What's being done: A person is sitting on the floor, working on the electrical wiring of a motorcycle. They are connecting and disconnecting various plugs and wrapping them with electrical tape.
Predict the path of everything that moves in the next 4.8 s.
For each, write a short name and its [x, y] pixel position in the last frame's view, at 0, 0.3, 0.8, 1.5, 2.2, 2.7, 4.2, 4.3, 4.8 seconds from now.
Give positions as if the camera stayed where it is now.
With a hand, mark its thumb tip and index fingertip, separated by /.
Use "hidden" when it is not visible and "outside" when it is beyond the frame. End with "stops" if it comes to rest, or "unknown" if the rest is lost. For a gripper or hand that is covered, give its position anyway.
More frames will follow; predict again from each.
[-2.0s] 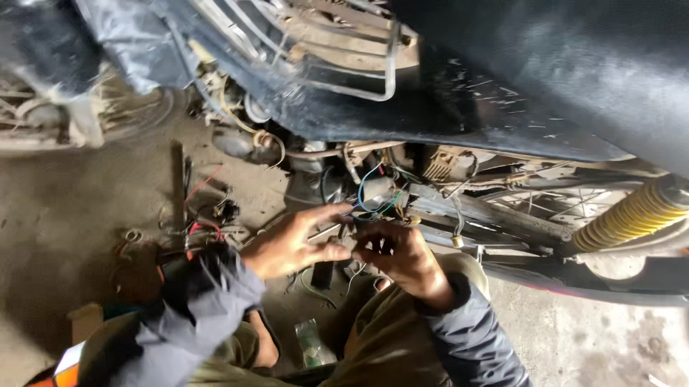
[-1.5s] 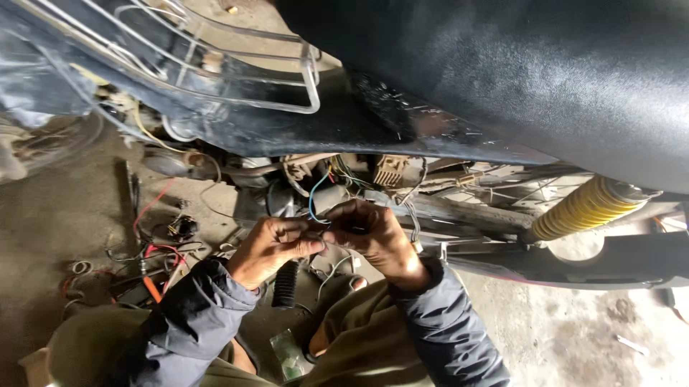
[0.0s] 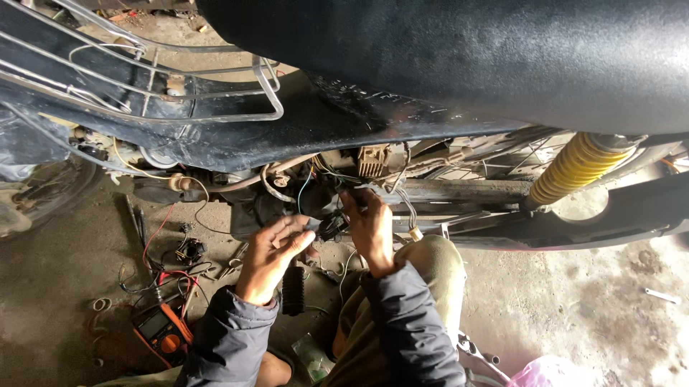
bundle of coloured wires with plugs: [338, 213] [338, 209] [347, 205] [359, 202] [347, 205] [351, 208] [354, 203] stops
short strip of black tape: [312, 225] [317, 227] [336, 214] [347, 221] [348, 225] [348, 228] [353, 211] [354, 211] [351, 217]
left hand: [311, 241]/[312, 224] [323, 243]/[324, 223] [331, 232]/[335, 233] [348, 238]/[348, 231] [306, 229]/[303, 224] [352, 241]/[355, 236] [359, 214]/[358, 216] [350, 209]/[351, 220] [348, 212]/[345, 235]
right hand: [343, 198]/[344, 201] [342, 198]/[344, 198] [345, 214]/[349, 200] [357, 204]/[356, 202] [352, 211]/[354, 200] [368, 203]/[365, 210] [358, 218]/[356, 209] [355, 221]/[355, 211] [361, 224]/[360, 219]

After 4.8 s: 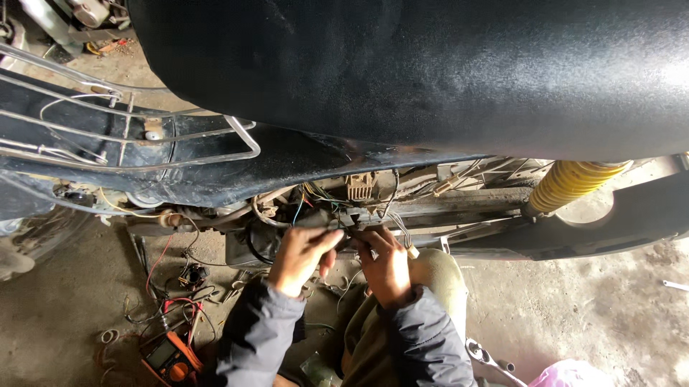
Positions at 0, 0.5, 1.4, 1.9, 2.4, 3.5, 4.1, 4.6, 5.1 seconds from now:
left hand: [340, 235]/[338, 260] [361, 224]/[351, 243] [348, 243]/[347, 233] [333, 263]/[332, 271] [356, 224]/[352, 230] [342, 254]/[341, 240] [356, 244]/[353, 238] [343, 250]/[340, 253] [335, 239]/[350, 225]
right hand: [356, 244]/[354, 239] [352, 242]/[353, 236] [356, 241]/[353, 257] [354, 250]/[353, 240] [343, 246]/[349, 247] [364, 231]/[364, 248] [366, 240]/[361, 230] [353, 248]/[350, 234] [350, 248]/[350, 234]

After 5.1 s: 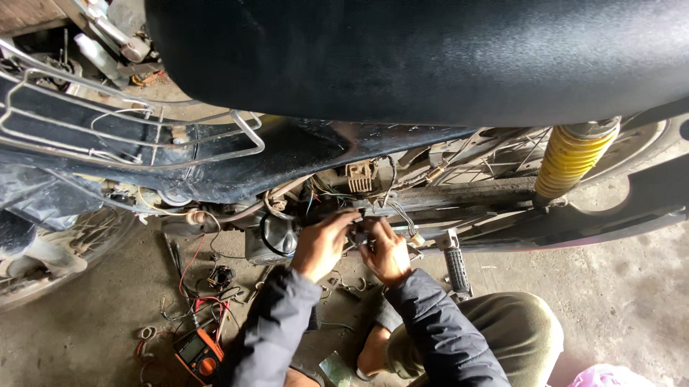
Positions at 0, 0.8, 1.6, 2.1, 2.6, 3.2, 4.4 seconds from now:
left hand: [344, 232]/[357, 219] [348, 233]/[361, 223] [348, 220]/[358, 214] [345, 225]/[352, 223] [344, 235]/[360, 226] [343, 223]/[357, 200] [348, 236]/[360, 225]
right hand: [360, 243]/[360, 228] [361, 237]/[366, 231] [361, 224]/[355, 215] [362, 222]/[359, 225] [366, 236]/[374, 230] [361, 229]/[359, 215] [366, 216]/[371, 215]

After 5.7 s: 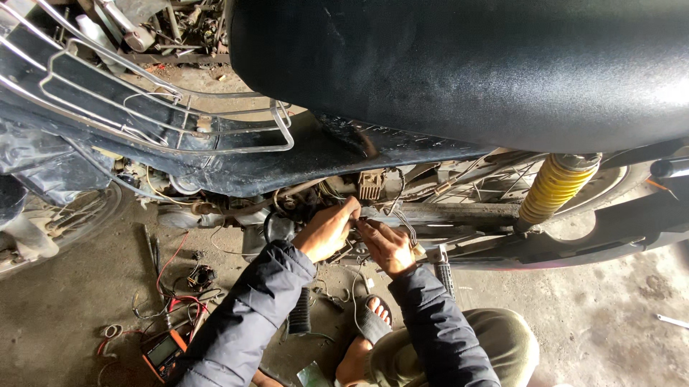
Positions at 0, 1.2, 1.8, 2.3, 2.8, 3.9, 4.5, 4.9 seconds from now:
left hand: [355, 223]/[360, 224] [351, 239]/[364, 230] [346, 231]/[358, 221] [344, 234]/[354, 230] [345, 235]/[355, 226] [350, 231]/[351, 234] [350, 232]/[353, 233] [345, 235]/[350, 232]

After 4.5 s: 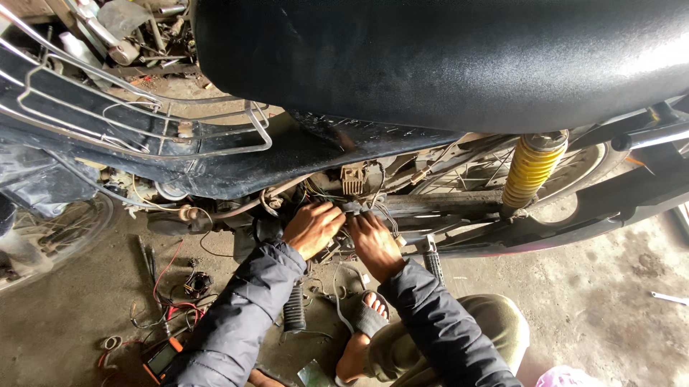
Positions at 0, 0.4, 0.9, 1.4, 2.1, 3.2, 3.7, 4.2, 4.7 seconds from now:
roll of black electrical tape: hidden hidden hidden hidden [240, 309] [260, 315] [269, 303] [288, 285] [292, 290]
bundle of coloured wires with plugs: [348, 216] [347, 216] [348, 221] [340, 224] [333, 224] [323, 221] stops
left hand: [339, 225]/[342, 225] [335, 228]/[339, 224] [337, 234]/[340, 231] [269, 248]/[268, 233] [190, 312]/[193, 301] [281, 322]/[277, 311] [270, 320]/[274, 295] [298, 319]/[293, 304] [304, 317]/[298, 314]
right hand: [352, 234]/[349, 228] [352, 236]/[352, 231] [343, 239]/[348, 233] [340, 231]/[343, 224] [358, 219]/[359, 216] [346, 244]/[366, 214] [304, 311]/[301, 300] [294, 305]/[294, 278] [303, 298]/[304, 294]

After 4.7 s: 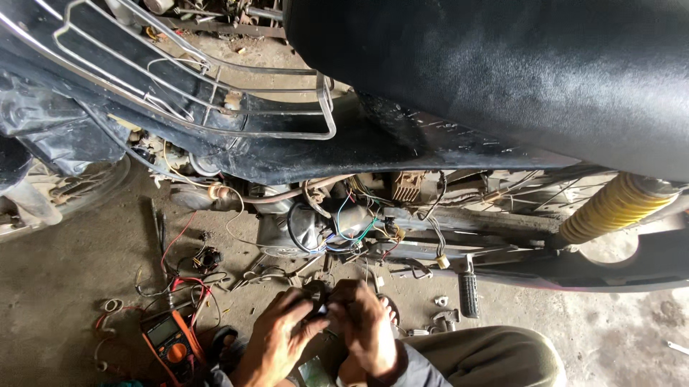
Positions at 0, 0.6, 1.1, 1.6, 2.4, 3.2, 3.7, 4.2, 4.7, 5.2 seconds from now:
roll of black electrical tape: [317, 293] hidden hidden hidden hidden [269, 308] stops
bundle of coloured wires with plugs: [369, 227] [369, 227] [369, 227] [369, 227] [369, 227] [352, 197] [355, 194] [351, 199] [352, 200] [349, 207]
short strip of black tape: hidden hidden hidden [248, 284] [360, 250] [326, 209] [332, 203] [348, 239] [350, 242] [364, 259]
right hand: [334, 309]/[334, 304] [584, 371]/[551, 372] unknown

